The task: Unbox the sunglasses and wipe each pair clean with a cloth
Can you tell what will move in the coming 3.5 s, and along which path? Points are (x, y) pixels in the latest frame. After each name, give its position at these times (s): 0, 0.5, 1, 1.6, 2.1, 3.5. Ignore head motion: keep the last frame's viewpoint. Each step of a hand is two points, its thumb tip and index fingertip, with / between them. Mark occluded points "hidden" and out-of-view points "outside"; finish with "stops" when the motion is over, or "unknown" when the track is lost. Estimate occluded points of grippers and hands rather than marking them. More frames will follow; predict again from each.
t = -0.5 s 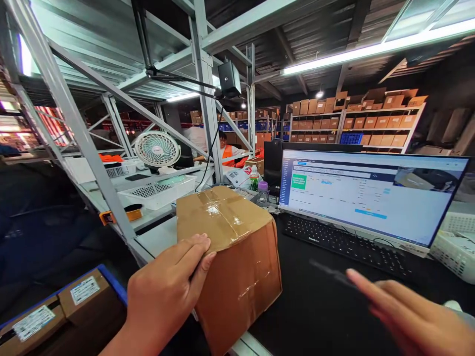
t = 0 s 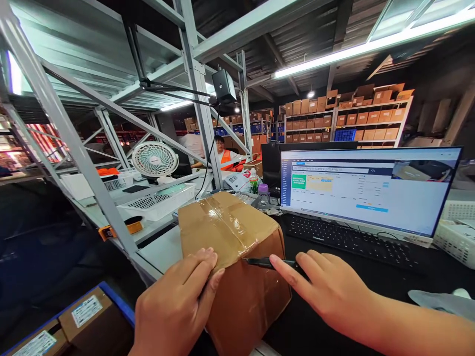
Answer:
brown cardboard shipping box: (234, 262) (231, 266) (224, 278) (226, 280) (231, 281) (217, 283)
black utility knife: (269, 263) (316, 235) (295, 222) (261, 273) (260, 296) (285, 205)
left hand: (217, 271)/(216, 258) (231, 292)/(216, 265) (213, 289)/(209, 274) (208, 305)/(202, 280) (220, 295)/(220, 278) (167, 301)/(184, 275)
right hand: (309, 274)/(276, 256) (330, 251)/(315, 232) (314, 225)/(299, 223) (296, 275)/(270, 264) (299, 314)/(269, 290) (287, 214)/(285, 221)

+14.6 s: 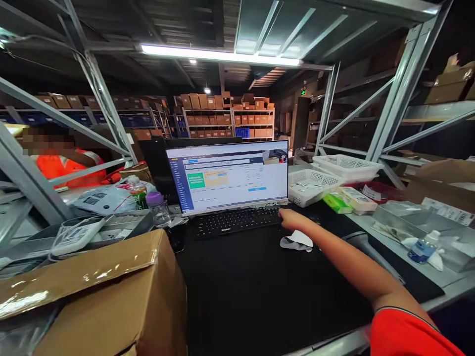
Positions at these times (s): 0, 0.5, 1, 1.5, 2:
right hand: (275, 224)/(277, 220) (282, 212)/(287, 209) (127, 302)/(113, 275) (124, 205)/(123, 213) unknown

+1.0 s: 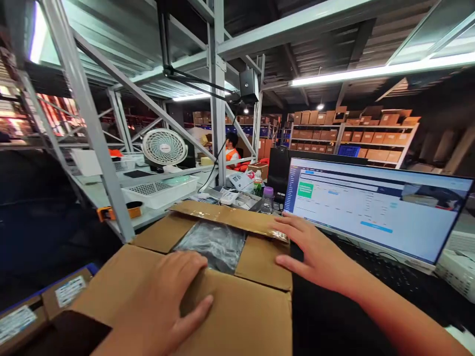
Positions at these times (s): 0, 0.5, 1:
brown cardboard shipping box: (204, 287) (214, 257) (212, 253)
left hand: (208, 293)/(208, 268) (206, 283)/(202, 271) (212, 273)/(209, 261)
right hand: (283, 253)/(275, 230) (271, 189)/(267, 193) unknown

